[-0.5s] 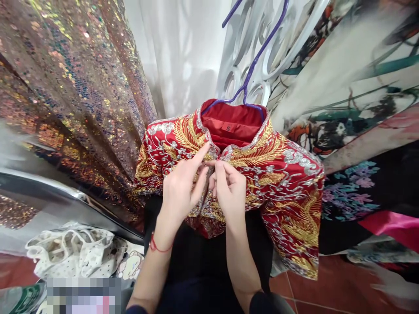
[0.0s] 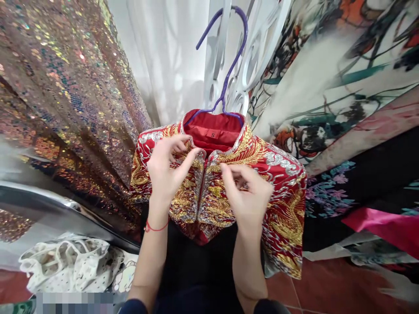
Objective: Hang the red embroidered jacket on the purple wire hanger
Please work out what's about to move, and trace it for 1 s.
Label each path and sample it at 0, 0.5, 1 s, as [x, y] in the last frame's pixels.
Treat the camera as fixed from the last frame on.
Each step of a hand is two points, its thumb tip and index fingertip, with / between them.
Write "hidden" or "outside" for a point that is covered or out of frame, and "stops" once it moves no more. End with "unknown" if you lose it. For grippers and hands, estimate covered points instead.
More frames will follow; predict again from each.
red embroidered jacket: [204, 185] [210, 177] [206, 187]
left hand: [194, 147]/[186, 138] [156, 127]/[158, 130] [156, 143]/[145, 161]
right hand: [224, 163]/[223, 170] [266, 131]/[258, 133] [256, 137]/[261, 156]

